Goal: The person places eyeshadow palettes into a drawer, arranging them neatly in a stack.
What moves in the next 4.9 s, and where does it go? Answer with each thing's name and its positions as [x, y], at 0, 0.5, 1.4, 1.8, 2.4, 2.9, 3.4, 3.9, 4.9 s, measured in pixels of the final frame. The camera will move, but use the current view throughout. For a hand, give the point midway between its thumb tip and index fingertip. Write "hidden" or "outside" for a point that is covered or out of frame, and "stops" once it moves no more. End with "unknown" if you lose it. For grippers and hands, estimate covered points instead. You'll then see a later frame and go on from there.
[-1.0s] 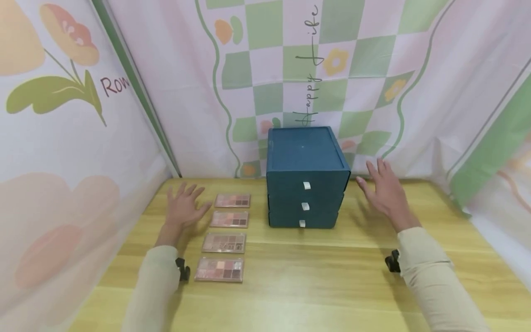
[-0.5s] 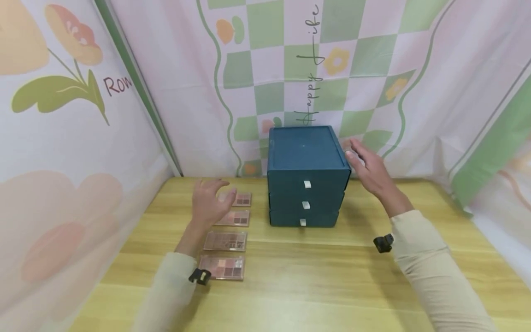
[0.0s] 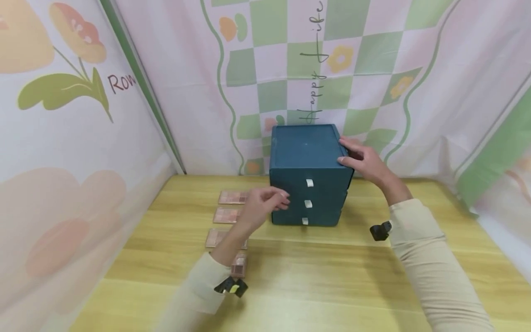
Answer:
teal plastic drawer with white pull tab: [310, 178] [310, 178] [310, 179] [311, 182] [313, 189] [313, 194] [316, 201] [317, 207] [318, 214]
left hand: [298, 195] [325, 186] [329, 186] [330, 191] [332, 201] [334, 209] [337, 221] [338, 232] [338, 247]

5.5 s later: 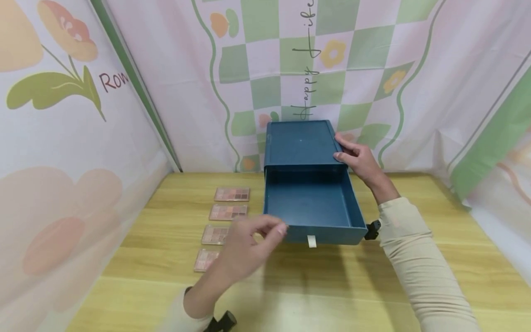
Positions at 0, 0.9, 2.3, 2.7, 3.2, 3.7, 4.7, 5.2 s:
pink eyeshadow palette: [232, 195] [232, 195] [234, 194] [234, 194] [233, 192] [234, 187] [235, 175] [235, 169]
left hand: [297, 229] [228, 184] [235, 196] [235, 198] [233, 195] [233, 191] [233, 182] [231, 176]

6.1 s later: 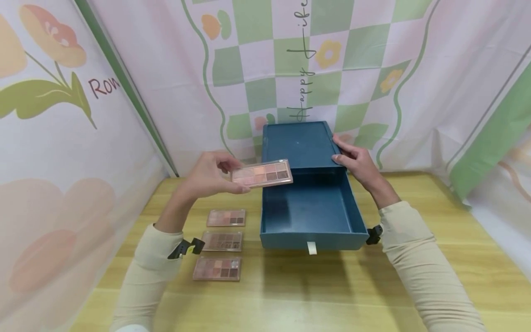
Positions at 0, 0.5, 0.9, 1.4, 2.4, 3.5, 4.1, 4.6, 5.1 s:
pink eyeshadow palette: [262, 174] [288, 186] [303, 193] [315, 202] [321, 209] stops
left hand: [256, 180] [282, 189] [298, 195] [312, 203] [318, 208] [284, 183] [243, 180] [227, 195] [224, 212]

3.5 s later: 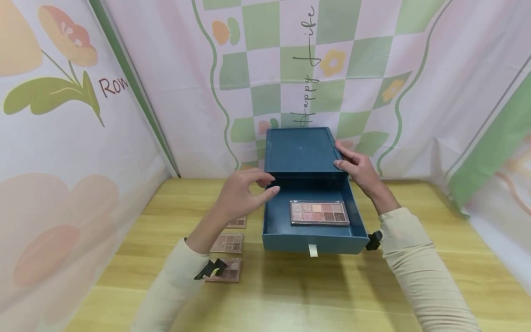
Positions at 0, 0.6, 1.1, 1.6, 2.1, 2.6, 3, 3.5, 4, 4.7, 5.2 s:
pink and peach eyeshadow palette: [235, 222] [235, 222] [235, 222] [235, 222] [230, 221] [229, 221] [228, 221] [228, 221] [230, 219] [229, 215] [230, 210]
left hand: [287, 185] [246, 182] [230, 196] [226, 213] [227, 220] [229, 221] [229, 221] [229, 222] [230, 222] [229, 217] [228, 214]

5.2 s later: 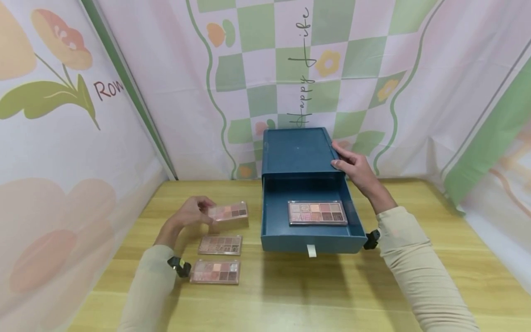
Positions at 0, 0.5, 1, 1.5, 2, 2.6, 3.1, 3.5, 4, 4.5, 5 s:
pink and peach eyeshadow palette: [227, 211] [228, 202] [229, 193] [233, 186] [251, 184] [284, 191] [303, 197] [315, 204] [318, 207] stops
left hand: [226, 215] [225, 206] [225, 198] [229, 192] [244, 188] [276, 194] [297, 199] [309, 204] [315, 206] [315, 207] [313, 199]

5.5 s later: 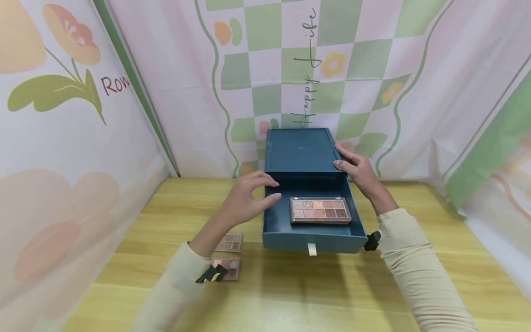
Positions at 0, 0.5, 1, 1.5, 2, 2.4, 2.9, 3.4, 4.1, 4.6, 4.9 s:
beige and brown eyeshadow palette: [228, 243] [228, 243] [228, 243] [228, 243] [228, 243] [228, 243] [230, 242] [236, 240] [237, 237] [240, 225] [238, 220]
left hand: [290, 191] [264, 199] [242, 206] [227, 219] [219, 238] [220, 243] [222, 243] [221, 244] [221, 242] [217, 233] [215, 228]

